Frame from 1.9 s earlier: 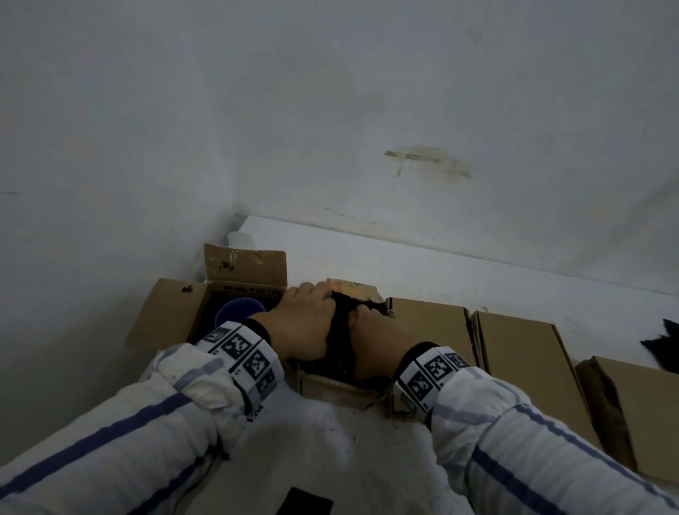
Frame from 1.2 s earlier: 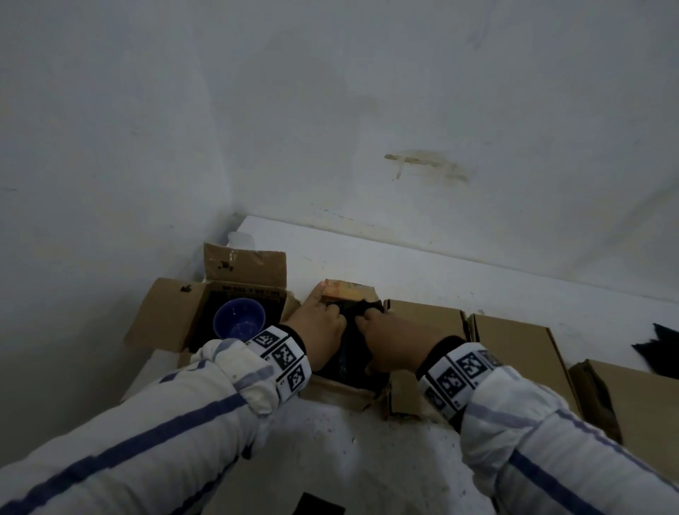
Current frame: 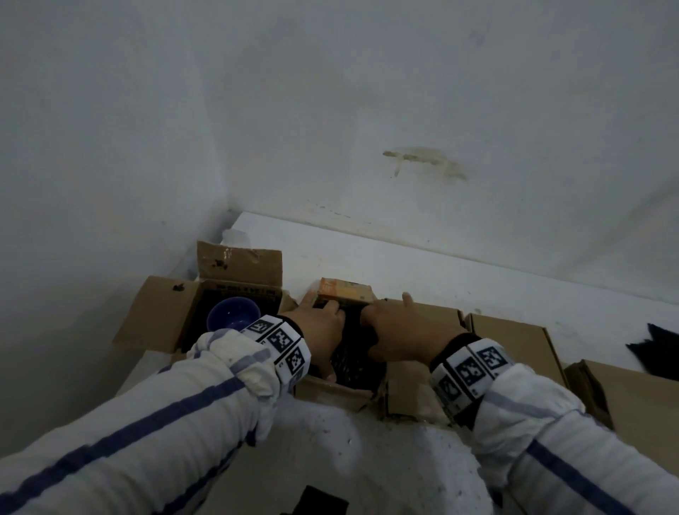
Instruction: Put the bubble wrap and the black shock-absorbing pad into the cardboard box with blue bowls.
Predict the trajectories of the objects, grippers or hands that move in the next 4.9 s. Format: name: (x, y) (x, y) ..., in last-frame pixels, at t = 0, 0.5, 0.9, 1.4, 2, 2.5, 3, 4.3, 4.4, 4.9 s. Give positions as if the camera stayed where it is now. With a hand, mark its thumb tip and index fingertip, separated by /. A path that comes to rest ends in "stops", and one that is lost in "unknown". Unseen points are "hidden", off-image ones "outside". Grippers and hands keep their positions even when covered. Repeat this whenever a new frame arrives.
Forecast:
small cardboard box with hinged lid: (339, 349) (339, 349) (339, 349) (339, 349) (338, 346) (338, 347) (341, 361) (342, 348) (339, 343) (340, 329)
glossy black padding sheet: (352, 346) (353, 347) (350, 347) (349, 344) (339, 343) (339, 343) hidden hidden hidden hidden
left hand: (330, 381)/(337, 323) (332, 379)/(344, 314) (338, 378)/(346, 305) (338, 374)/(332, 324) (313, 287)/(317, 292) (319, 286)/(320, 282) (317, 337)/(317, 317) (318, 319)/(324, 303) (319, 313)/(324, 298) (322, 296)/(324, 284)
right hand: (368, 345)/(364, 324) (372, 355)/(368, 326) (365, 357)/(363, 322) (372, 348)/(379, 358) (378, 329)/(365, 321) (382, 292)/(377, 295) (372, 345)/(369, 339) (373, 321)/(364, 307) (367, 314)/(356, 300) (351, 297)/(347, 301)

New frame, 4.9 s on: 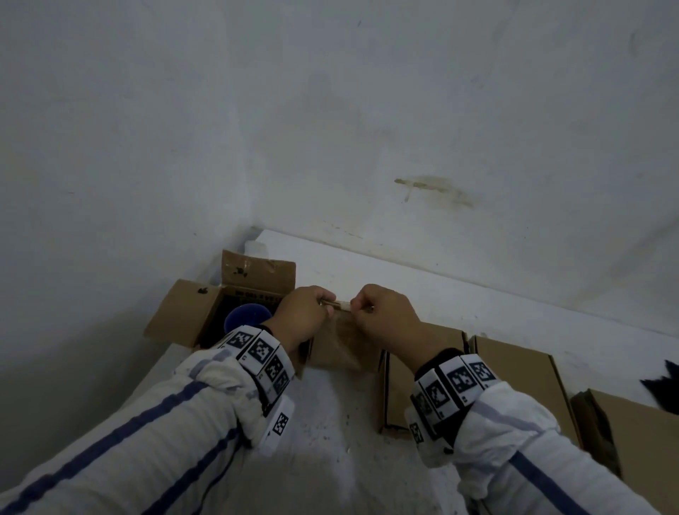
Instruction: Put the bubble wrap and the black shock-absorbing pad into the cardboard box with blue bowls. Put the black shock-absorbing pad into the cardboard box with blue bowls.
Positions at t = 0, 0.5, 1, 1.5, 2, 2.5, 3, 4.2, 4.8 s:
small cardboard box with hinged lid: (344, 336) (347, 330) (342, 332) (343, 334) (343, 340) (355, 347) stops
left hand: (330, 305)/(333, 295) (331, 297)/(336, 290) (329, 299)/(332, 289) (329, 302)/(331, 292) (329, 314)/(331, 301) (330, 360)/(338, 352) (416, 351)/(422, 340) outside (673, 388)/(664, 351)
right hand: (355, 307)/(351, 310) (353, 354)/(345, 348) (347, 310)/(367, 293) (350, 319)/(369, 302) (349, 340)/(366, 310) (370, 379)/(373, 374) (440, 358)/(437, 349) outside outside/(670, 371)

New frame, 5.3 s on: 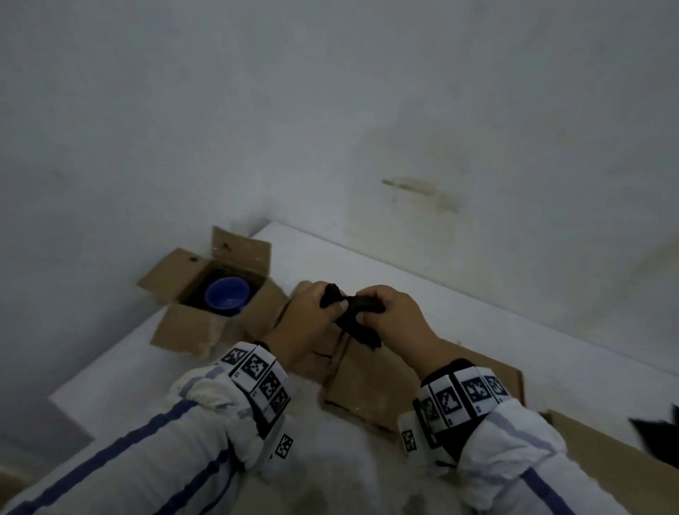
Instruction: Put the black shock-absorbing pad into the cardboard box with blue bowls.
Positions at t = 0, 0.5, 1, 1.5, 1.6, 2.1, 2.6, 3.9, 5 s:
black shock-absorbing pad: (353, 313) (178, 271) (174, 303) (176, 308) (187, 313) hidden hidden hidden hidden
black shock-absorbing pad: hidden hidden hidden hidden hidden hidden outside outside (217, 294)
left hand: (345, 301)/(343, 299) (218, 286)/(213, 276) (203, 293)/(210, 287) (210, 293)/(209, 287) (211, 294)/(210, 288) (328, 295)/(335, 279) (580, 423)/(581, 406) outside (232, 280)/(234, 260)
right hand: (358, 316)/(355, 298) (235, 297)/(220, 278) (224, 311)/(226, 316) (229, 318)/(242, 328) (241, 323)/(248, 329) (335, 315)/(333, 320) (599, 439)/(575, 428) outside (233, 278)/(230, 264)

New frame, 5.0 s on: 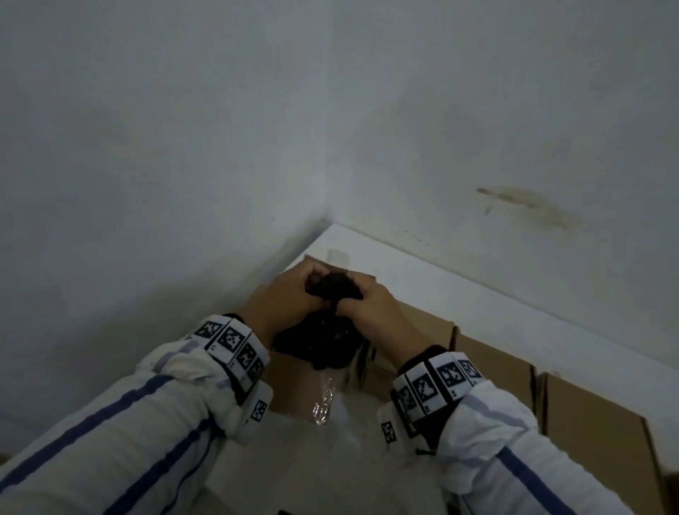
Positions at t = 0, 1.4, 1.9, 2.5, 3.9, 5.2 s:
black shock-absorbing pad: (324, 324) (295, 339) (297, 340) (301, 348) hidden hidden
left hand: (330, 303)/(333, 282) (295, 329)/(302, 311) (288, 324)/(293, 321) (287, 330)/(303, 331) outside outside
right hand: (337, 304)/(331, 288) (301, 353)/(299, 362) (314, 353)/(299, 363) (323, 360)/(322, 367) outside outside

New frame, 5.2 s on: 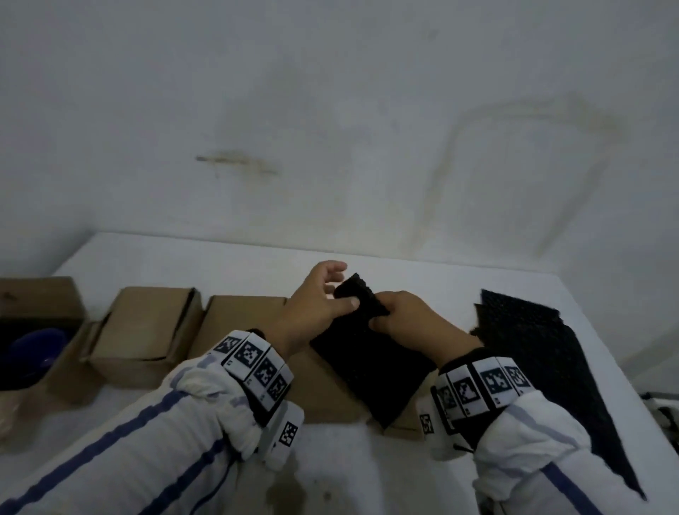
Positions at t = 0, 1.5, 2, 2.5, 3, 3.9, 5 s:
black shock-absorbing pad: (369, 353) outside outside outside outside hidden hidden
black shock-absorbing pad: hidden hidden hidden hidden hidden (517, 361) (553, 359)
left hand: (355, 298)/(350, 269) outside outside outside outside (357, 318)/(363, 316) (483, 364)/(491, 335)
right hand: (372, 321)/(362, 316) outside/(13, 332) outside/(7, 317) (3, 328)/(7, 329) (17, 336)/(3, 327) (378, 319)/(367, 316) (514, 361)/(526, 377)

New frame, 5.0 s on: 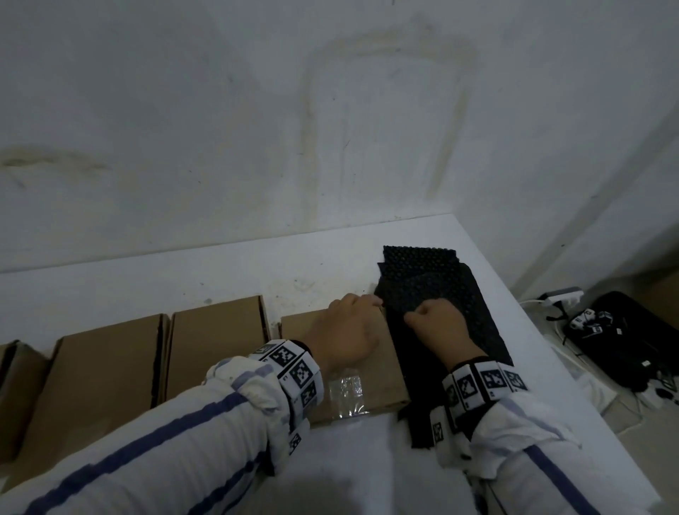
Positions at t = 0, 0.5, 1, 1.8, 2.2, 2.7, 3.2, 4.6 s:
black shock-absorbing pad: (430, 313) (296, 347) outside outside outside outside outside outside
left hand: (376, 331)/(381, 298) (288, 294)/(287, 291) outside outside outside outside outside outside
right hand: (408, 317)/(419, 331) (302, 297)/(289, 286) outside outside outside outside outside outside

